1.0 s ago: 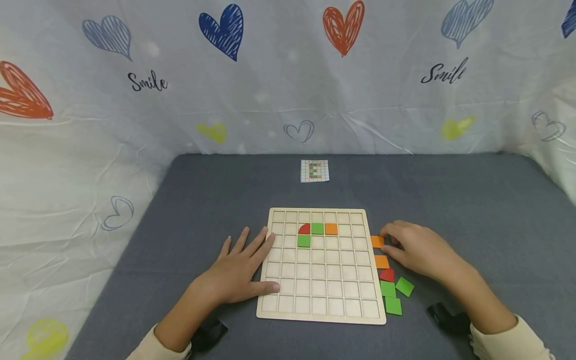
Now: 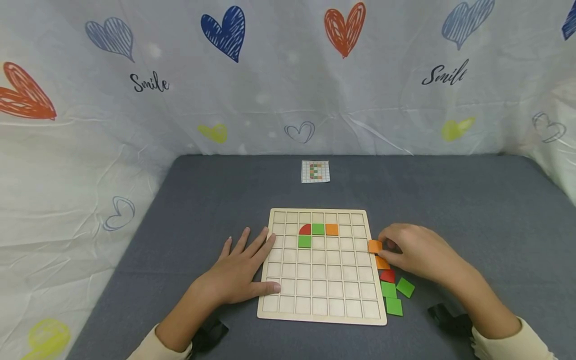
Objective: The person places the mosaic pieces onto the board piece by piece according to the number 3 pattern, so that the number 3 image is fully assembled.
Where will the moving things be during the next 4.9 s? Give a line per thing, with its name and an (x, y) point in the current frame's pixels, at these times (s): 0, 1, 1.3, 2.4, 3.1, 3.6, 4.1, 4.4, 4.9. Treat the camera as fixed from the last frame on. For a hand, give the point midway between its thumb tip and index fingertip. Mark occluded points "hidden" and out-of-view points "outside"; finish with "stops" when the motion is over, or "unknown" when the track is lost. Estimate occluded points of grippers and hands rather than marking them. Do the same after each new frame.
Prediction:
orange square tile: (374, 246) (344, 249) (334, 250) (311, 256) (304, 255) stops
right hand: (378, 252) (349, 254) (342, 256) (321, 260) (312, 261) (320, 259) (372, 258) (395, 279) (408, 292)

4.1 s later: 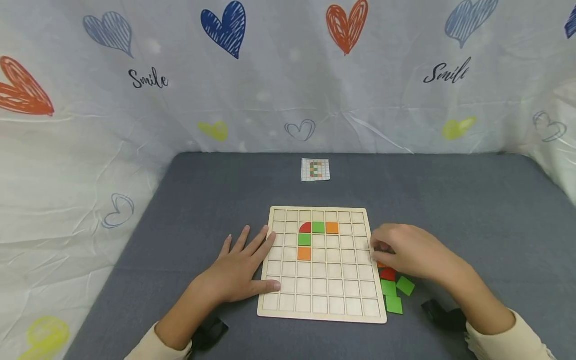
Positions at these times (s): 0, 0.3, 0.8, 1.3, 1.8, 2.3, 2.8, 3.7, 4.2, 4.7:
green square tile: (406, 286) (406, 286) (409, 284) (409, 282) (402, 268) (386, 260) (374, 256) (353, 253) (343, 253) (336, 253)
right hand: (372, 257) (395, 278) (408, 291) (410, 288) (399, 272) (384, 266) (372, 260) (352, 254) (342, 254) (337, 255)

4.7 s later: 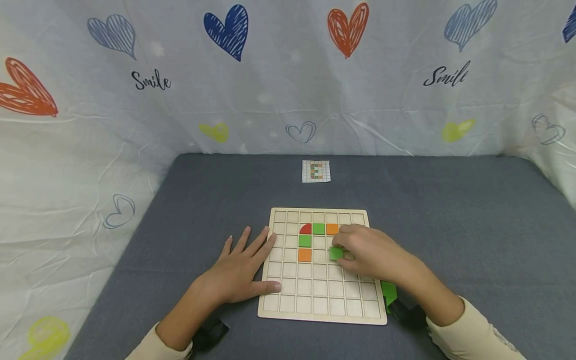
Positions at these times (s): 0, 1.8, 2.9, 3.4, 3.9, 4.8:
green square tile: (337, 254) (320, 254) stops
right hand: (338, 256) (325, 259) (319, 261) (333, 254) (364, 254) (395, 305)

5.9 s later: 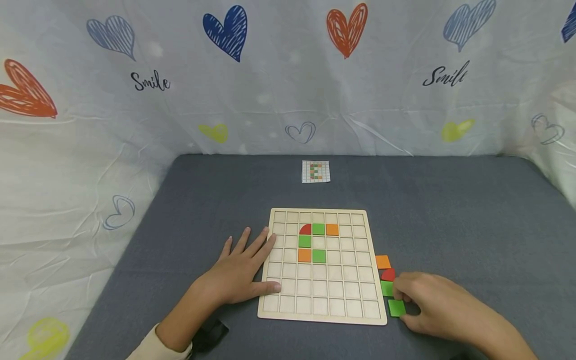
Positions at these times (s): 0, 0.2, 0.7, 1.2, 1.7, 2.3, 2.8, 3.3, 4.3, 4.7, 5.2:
green square tile: (397, 308) (396, 305) (382, 296) (372, 290) (357, 286) (341, 281) (333, 276) (319, 271) (304, 269) stops
right hand: (405, 313) (403, 310) (389, 301) (381, 294) (363, 288) (348, 284) (339, 278) (326, 273) (311, 272) (321, 273) (383, 271)

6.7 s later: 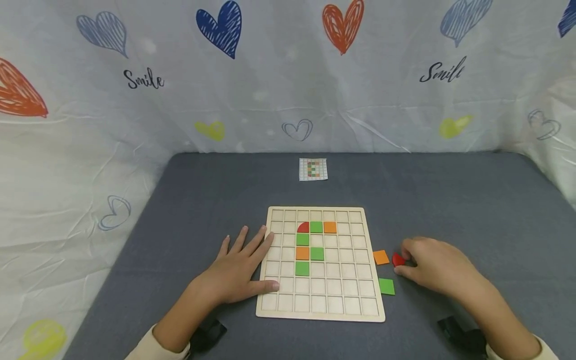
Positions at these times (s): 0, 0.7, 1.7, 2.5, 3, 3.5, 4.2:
red quarter-circle tile: (399, 260) (396, 259) (370, 270) (340, 274) (322, 284) (309, 286) (303, 285)
right hand: (399, 271) (398, 267) (377, 276) (347, 278) (330, 287) (317, 289) (307, 289)

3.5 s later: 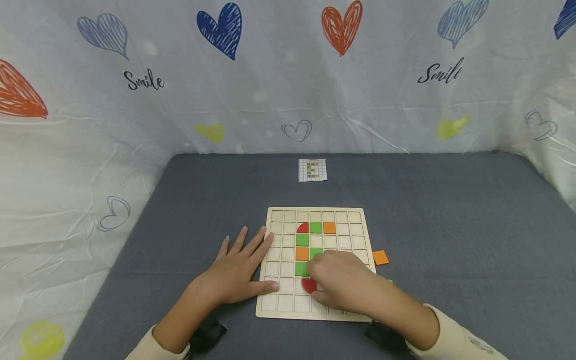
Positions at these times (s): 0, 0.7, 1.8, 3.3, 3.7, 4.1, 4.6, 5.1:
green square tile: (391, 281) (391, 281) hidden (387, 283) (373, 281) (352, 281) (338, 283) (324, 285)
right hand: (317, 289) (308, 289) (354, 285) (393, 288) (379, 287) (359, 285) (347, 287) (336, 287)

